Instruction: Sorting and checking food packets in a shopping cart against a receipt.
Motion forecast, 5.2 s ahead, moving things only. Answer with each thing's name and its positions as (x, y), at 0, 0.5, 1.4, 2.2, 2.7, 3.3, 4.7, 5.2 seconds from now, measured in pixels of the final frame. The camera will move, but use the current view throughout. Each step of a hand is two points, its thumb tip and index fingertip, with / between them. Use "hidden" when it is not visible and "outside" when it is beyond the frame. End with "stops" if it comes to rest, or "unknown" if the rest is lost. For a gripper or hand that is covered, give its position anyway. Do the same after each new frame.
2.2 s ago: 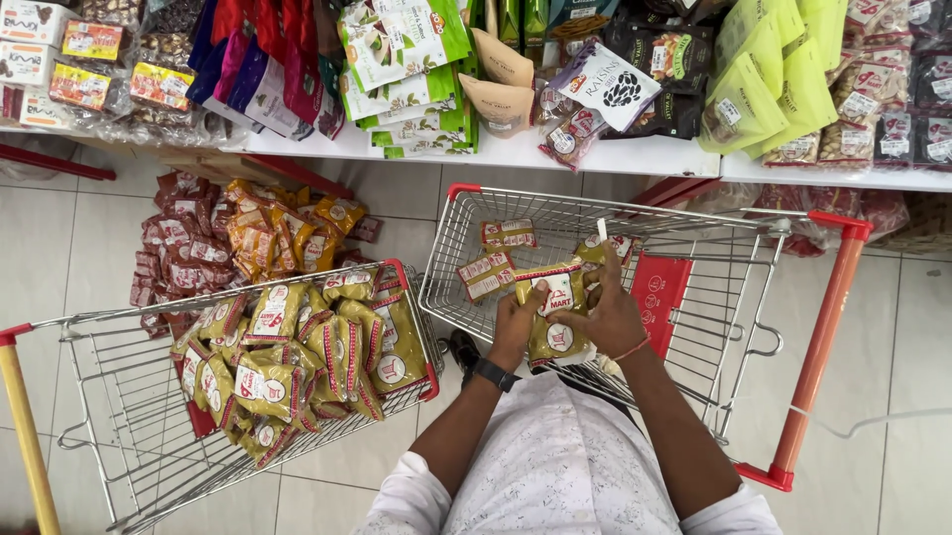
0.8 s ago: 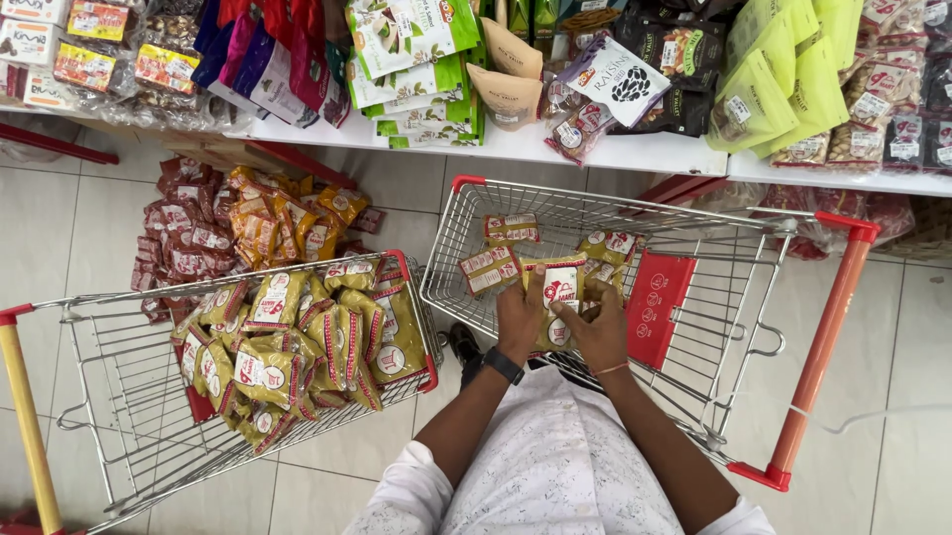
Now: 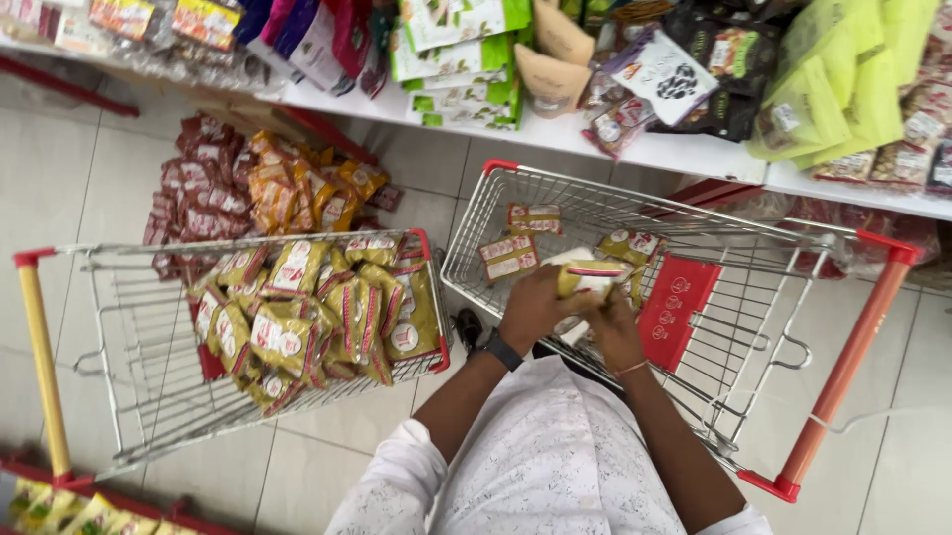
gold 9 Mart food packet: (592, 278) (604, 295) (499, 295) (331, 327) (307, 326) stops
white paper strip of printed labels: (570, 259) (549, 261) (397, 284) (366, 373) (357, 373) (371, 334) (494, 306) (545, 290)
left hand: (599, 300)/(574, 281) (553, 310)/(558, 294) (440, 330)/(435, 314) (315, 364)/(332, 356) (333, 363)/(336, 353) (378, 336)/(366, 316) (512, 318)/(514, 292) (559, 298)/(566, 267)
right hand: (583, 304)/(584, 285) (583, 311)/(577, 293) (492, 319)/(473, 291) (328, 337)/(312, 312) (334, 342)/(329, 334) (393, 312)/(396, 302) (516, 281)/(519, 275) (583, 265)/(582, 256)

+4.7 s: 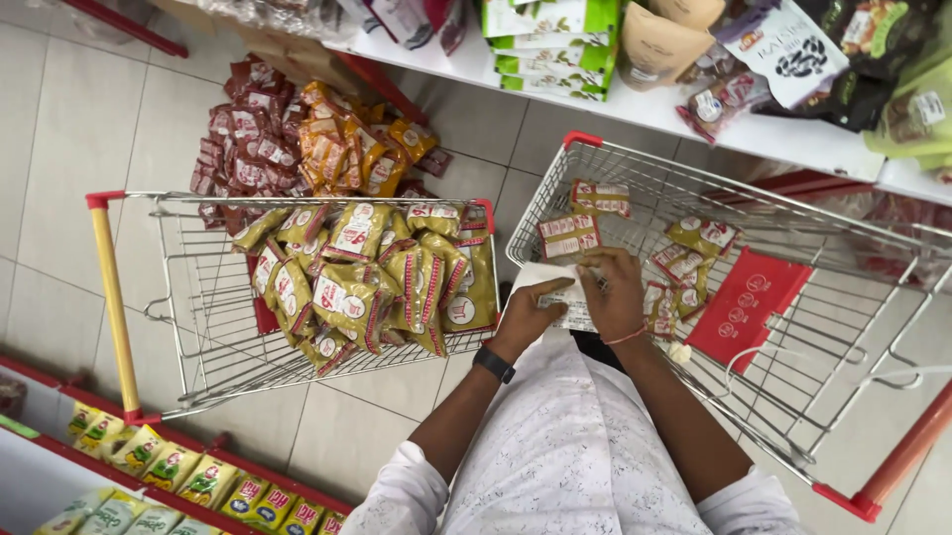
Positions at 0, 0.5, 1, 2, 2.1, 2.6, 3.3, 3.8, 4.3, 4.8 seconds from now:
gold 9 Mart food packet: (704, 235) (704, 235) (704, 235) (714, 213) (715, 212) (657, 243) (669, 287) (659, 286) (689, 273) (706, 271)
white paper strip of printed labels: (550, 294) (604, 281) (607, 262) (627, 217) (628, 214) (619, 219) (640, 239) (637, 257) (633, 280) (659, 284)
small white price sticker: hidden (635, 259) (688, 250) (728, 195) (729, 193) (700, 202) (737, 211) (786, 224) (803, 225) (832, 218)
left hand: (567, 308)/(570, 280) (619, 290)/(630, 258) (651, 268)/(665, 245) (649, 255)/(645, 232) (649, 253)/(645, 230) (648, 257)/(638, 236) (650, 245)/(648, 252) (671, 273)/(670, 279) (699, 305)/(684, 292) (701, 298)/(685, 286)
right hand: (581, 270)/(584, 264) (649, 257)/(647, 247) (691, 250)/(692, 253) (737, 224)/(730, 198) (737, 222)/(730, 195) (702, 233)/(706, 207) (740, 289)/(762, 245) (750, 279)/(785, 221) (734, 264)/(791, 228) (759, 259)/(819, 221)

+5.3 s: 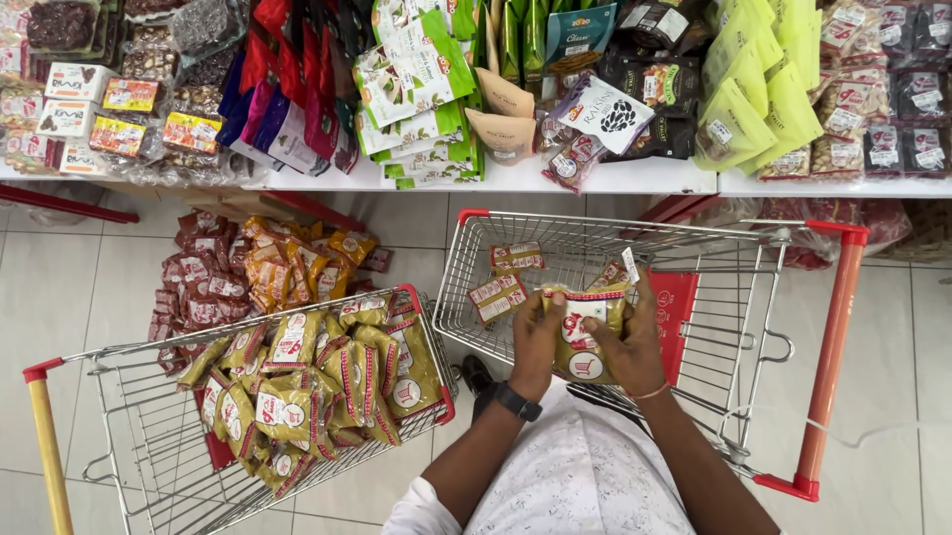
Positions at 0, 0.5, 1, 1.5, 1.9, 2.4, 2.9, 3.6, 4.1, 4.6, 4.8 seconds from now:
gold 9 Mart food packet: (589, 333) (596, 332) (603, 325) (575, 302) (579, 302) (585, 307) (578, 291) (581, 291) (574, 298) (546, 306) (525, 312)
white paper strip of printed labels: (541, 339) (534, 346) hidden hidden hidden (572, 369) (574, 356) (525, 315) hidden hidden hidden
small white price sticker: (631, 265) (648, 260) (682, 258) (648, 263) (622, 268) (659, 263) (600, 309) (591, 309) hidden hidden hidden
left hand: (558, 295)/(566, 299) (564, 293)/(571, 296) (605, 336)/(598, 331) (553, 300)/(564, 321) (557, 298)/(568, 311) (582, 317)/(586, 312) (559, 300)/(573, 305) (564, 305)/(571, 309) (552, 307)/(567, 307) (532, 312)/(540, 319) (503, 315)/(517, 325)
right hand: (588, 322)/(629, 268) (595, 307)/(645, 260) (643, 282)/(684, 258) (574, 330)/(641, 272) (556, 353)/(630, 278) (614, 310)/(661, 272) (596, 320)/(600, 302) (578, 312)/(598, 294) (591, 303)/(610, 291) (571, 309)/(580, 296) (530, 320)/(553, 296)

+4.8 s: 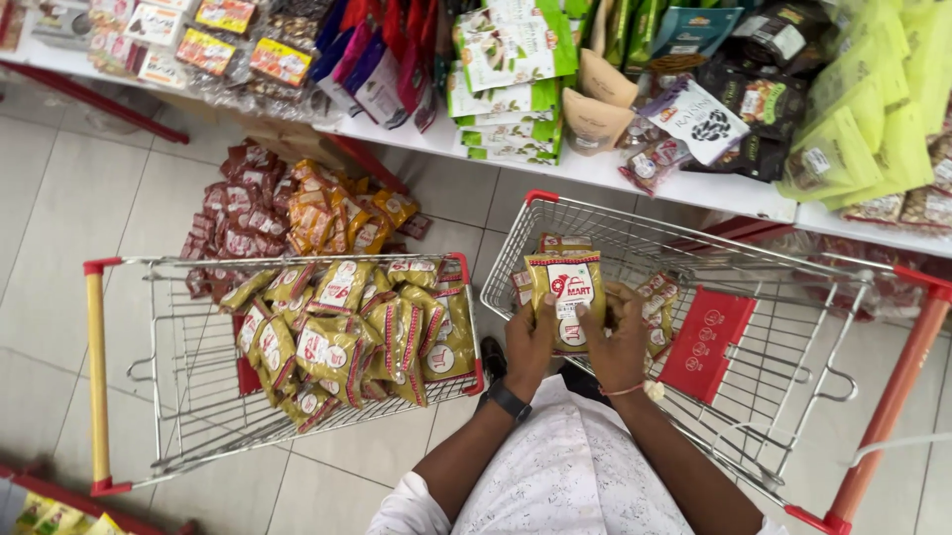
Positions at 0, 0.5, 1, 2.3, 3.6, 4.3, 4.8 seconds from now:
gold 9 Mart food packet: (567, 299) (511, 324) (416, 345) (325, 333) stops
white paper strip of printed labels: hidden (537, 302) (427, 393) (364, 376) (468, 342) (532, 330) (555, 286)
small white price sticker: hidden hidden hidden hidden (483, 300) (563, 299) (617, 275)
left hand: (550, 299)/(561, 310) (471, 321)/(492, 343) (403, 376)/(407, 368) (353, 370)/(339, 356) (485, 348)/(489, 311) (555, 325)/(566, 305) (604, 295)/(617, 277)
right hand: (581, 307)/(607, 285) (502, 328)/(512, 296) (405, 345)/(391, 323) (376, 356)/(373, 343) (498, 304)/(500, 299) (578, 301)/(574, 289) (627, 281)/(624, 276)

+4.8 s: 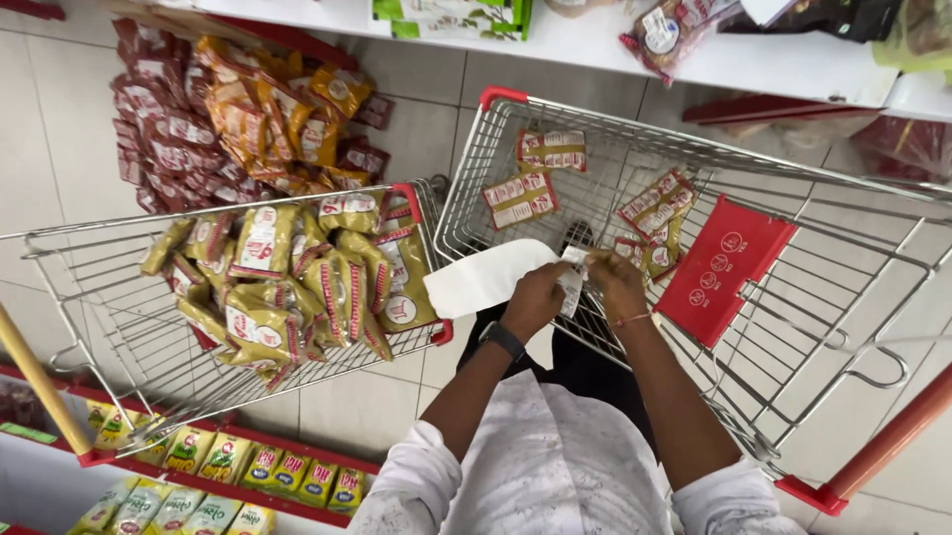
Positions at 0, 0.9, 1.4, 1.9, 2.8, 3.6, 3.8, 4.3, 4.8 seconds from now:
gold 9 Mart food packet: (657, 202) (670, 202) (634, 212) (600, 250) (554, 260) (556, 278) (556, 276) (525, 247) (516, 250)
white paper strip of printed labels: (498, 279) (548, 207) (545, 217) (529, 248) (542, 357) (476, 410) (484, 402) (463, 388) (390, 301)
small white price sticker: (576, 256) (629, 180) (636, 167) (663, 222) hidden (615, 258) (626, 251) (487, 335) (472, 334)
left hand: (556, 287)/(572, 265) (562, 251)/(567, 224) (555, 251)/(555, 224) (540, 249)/(550, 247) (493, 262)/(520, 271) (512, 375)/(485, 295) (496, 363)/(483, 292) (446, 322)/(442, 278) (449, 336)/(420, 288)
right hand: (587, 264)/(584, 256) (638, 216)/(632, 187) (629, 218)/(640, 176) (616, 276)/(664, 229) (532, 331)/(611, 255) (528, 316)/(618, 272) (539, 310)/(625, 269) (483, 341)/(492, 325) (462, 334)/(480, 319)

